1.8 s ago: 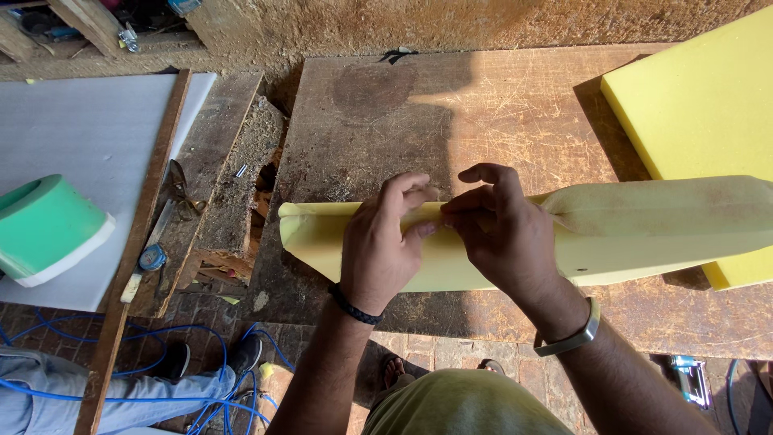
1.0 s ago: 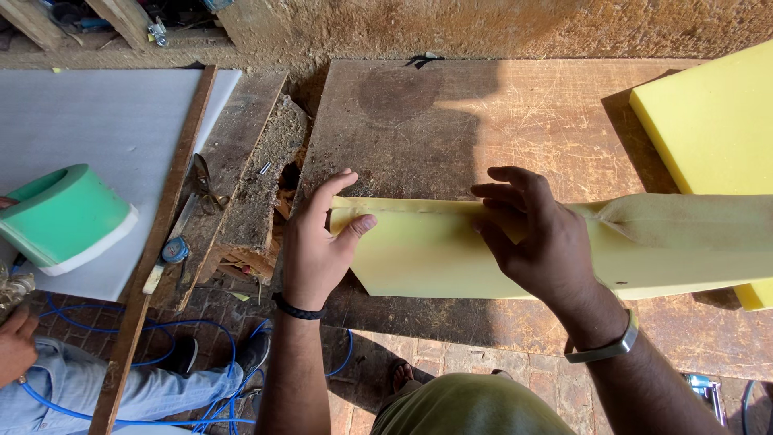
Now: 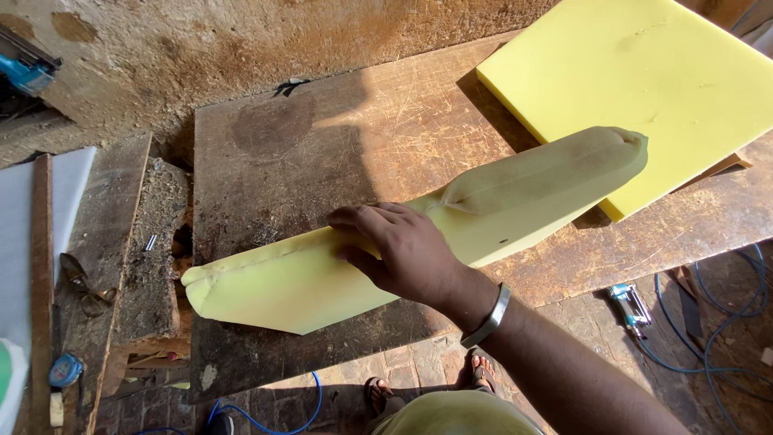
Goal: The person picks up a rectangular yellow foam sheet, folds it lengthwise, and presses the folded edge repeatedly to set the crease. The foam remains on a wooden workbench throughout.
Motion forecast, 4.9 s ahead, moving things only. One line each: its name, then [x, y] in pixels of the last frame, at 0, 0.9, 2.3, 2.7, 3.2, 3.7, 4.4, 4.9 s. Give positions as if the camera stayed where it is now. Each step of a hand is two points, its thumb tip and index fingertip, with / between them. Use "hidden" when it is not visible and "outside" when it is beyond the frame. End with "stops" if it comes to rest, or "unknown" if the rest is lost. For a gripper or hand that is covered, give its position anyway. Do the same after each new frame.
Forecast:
yellow foam piece with pinched edges: [441, 236] [435, 220] [449, 213] [446, 212] [448, 221] [446, 219] [425, 222] [353, 243]
left hand: [289, 365]/[286, 346] [247, 187]/[261, 173] [427, 196]/[413, 199] [454, 198]/[409, 132] [438, 191]/[428, 181] [462, 203]/[436, 146] [406, 184]/[407, 196] [351, 207]/[319, 165]
right hand: [342, 257]/[335, 221] [330, 266]/[306, 220] [498, 217]/[447, 172] [499, 213]/[458, 186] [499, 218]/[456, 186] [515, 210]/[482, 184] [487, 225]/[440, 193] [428, 225]/[376, 189]

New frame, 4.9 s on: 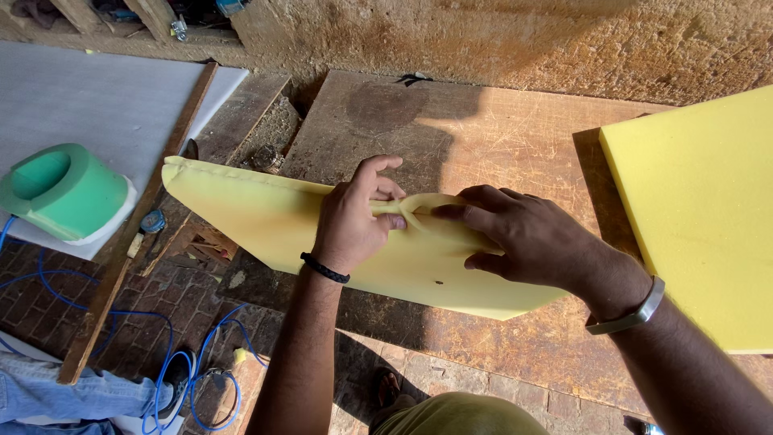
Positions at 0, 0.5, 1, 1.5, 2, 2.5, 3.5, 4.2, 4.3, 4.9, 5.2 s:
left hand: [405, 216]/[393, 168] [408, 231]/[409, 167] [409, 207]/[397, 209] [425, 229]/[414, 178] [430, 221]/[402, 175] [432, 218]/[426, 202] [448, 229]/[443, 195] [460, 259]/[463, 176] [466, 258]/[465, 182] [467, 231]/[456, 202] [475, 259]/[481, 193]
right hand: [462, 265]/[430, 211] [456, 269]/[417, 212] [468, 273]/[430, 205] [468, 276]/[440, 229] [484, 273]/[458, 221] [475, 275]/[453, 229] [475, 266]/[466, 243] [495, 284]/[487, 244] [490, 277]/[485, 246] [520, 289]/[521, 221] [502, 283]/[501, 246]

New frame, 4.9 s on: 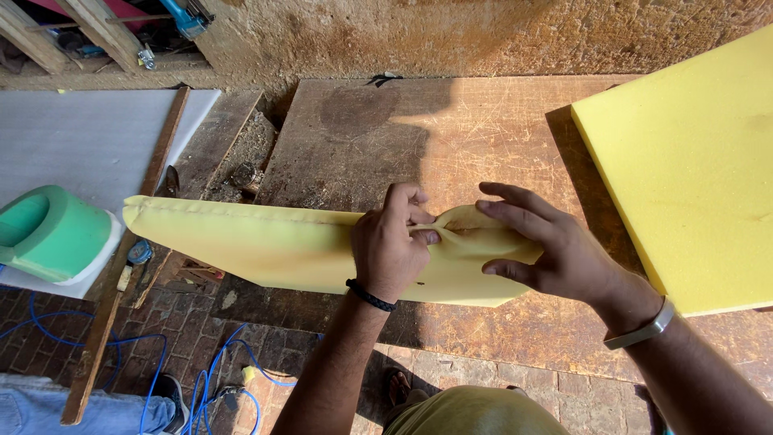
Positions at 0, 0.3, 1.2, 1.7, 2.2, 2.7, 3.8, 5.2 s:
left hand: [436, 222]/[419, 194] [446, 248]/[440, 182] [464, 247]/[450, 166] [460, 221]/[450, 214] [477, 244]/[459, 205] [477, 228]/[460, 229] [485, 225]/[472, 218] [419, 212]/[405, 188]
right hand: [486, 272]/[479, 206] [472, 268]/[467, 232] [487, 266]/[494, 233] [504, 252]/[517, 191] [490, 243]/[506, 185] [506, 240]/[522, 188] [509, 222]/[537, 196] [454, 215]/[459, 189]

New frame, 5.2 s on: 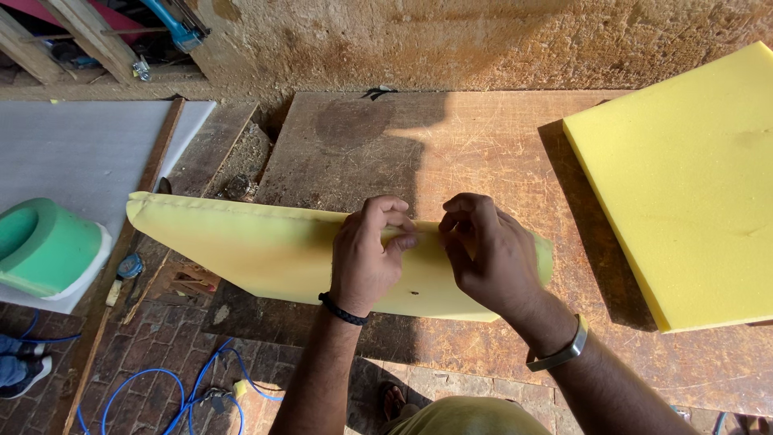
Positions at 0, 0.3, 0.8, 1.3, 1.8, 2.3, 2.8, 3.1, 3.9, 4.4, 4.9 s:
yellow foam piece with pinched edges: [350, 257] [351, 257] [347, 255] [335, 261] [342, 264] [341, 260] [347, 256] [338, 257] [352, 256] [495, 195] [444, 201]
left hand: [414, 231]/[399, 208] [388, 232]/[380, 206] [367, 224]/[367, 221] [336, 236]/[326, 198] [338, 232]/[328, 221] [320, 224]/[312, 220] [291, 213]/[265, 204] [328, 225]/[308, 172] [455, 281]/[446, 202] [448, 205]/[430, 151] [356, 274]/[313, 208]
right hand: [448, 235]/[453, 210] [423, 229]/[423, 214] [396, 226]/[393, 203] [374, 239]/[384, 200] [356, 234]/[356, 210] [338, 228]/[338, 212] [332, 219]/[334, 208] [348, 224]/[342, 197] [499, 267]/[546, 205] [549, 231]/[610, 183] [362, 253]/[346, 217]

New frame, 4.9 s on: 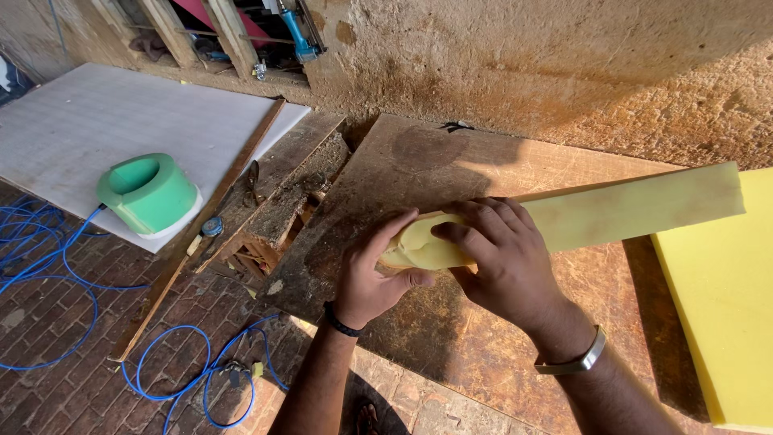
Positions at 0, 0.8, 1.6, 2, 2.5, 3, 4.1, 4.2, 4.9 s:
yellow foam piece with pinched edges: [531, 230] [449, 164] [492, 154] [487, 154] [494, 158] [495, 164] [506, 195] [507, 190] [495, 184]
left hand: [434, 276]/[412, 211] [381, 169]/[372, 170] [392, 161]/[373, 130] [391, 158]/[375, 158] [398, 183]/[373, 127] [401, 164]/[379, 165] [416, 172]/[398, 174] [413, 173]/[392, 184] [403, 161]/[396, 133]
right hand: [445, 259]/[445, 223] [368, 196]/[368, 131] [415, 195]/[403, 164] [423, 198]/[402, 125] [444, 204]/[415, 165] [430, 200]/[424, 130] [447, 230]/[430, 191] [452, 233]/[431, 184] [442, 214]/[417, 163]

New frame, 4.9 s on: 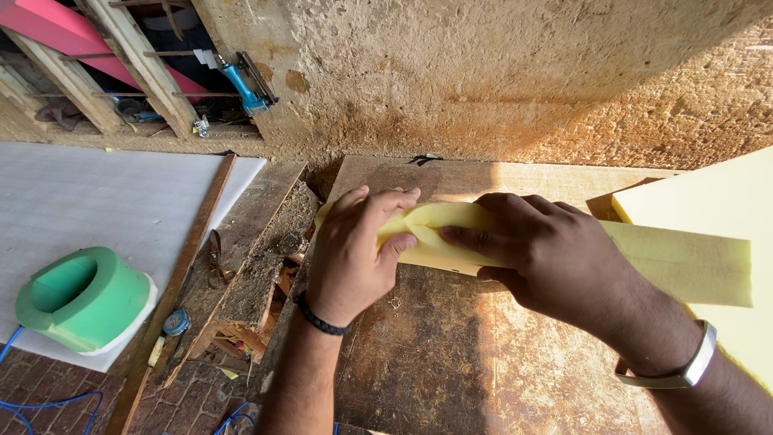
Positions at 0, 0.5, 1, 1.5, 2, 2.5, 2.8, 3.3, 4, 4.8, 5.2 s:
yellow foam piece with pinched edges: [531, 248] [501, 253] [491, 258] [492, 271] [498, 253] [501, 257] [497, 249] [502, 258] [498, 251] [494, 254] [500, 261]
left hand: [416, 231]/[407, 205] [397, 232]/[383, 220] [398, 231]/[375, 217] [412, 235]/[394, 230] [424, 251]/[375, 195] [433, 234]/[411, 239] [432, 223]/[412, 214] [458, 239]/[441, 249] [497, 269]/[470, 196] [477, 253]/[461, 222] [506, 263]/[496, 221]
right hand: [475, 287]/[439, 236] [435, 278]/[411, 247] [473, 297]/[419, 249] [469, 299]/[439, 253] [513, 299]/[458, 248] [500, 297]/[455, 254] [519, 297]/[471, 245] [505, 289]/[478, 262] [534, 301]/[501, 254] [567, 312]/[515, 256] [558, 312]/[530, 270]

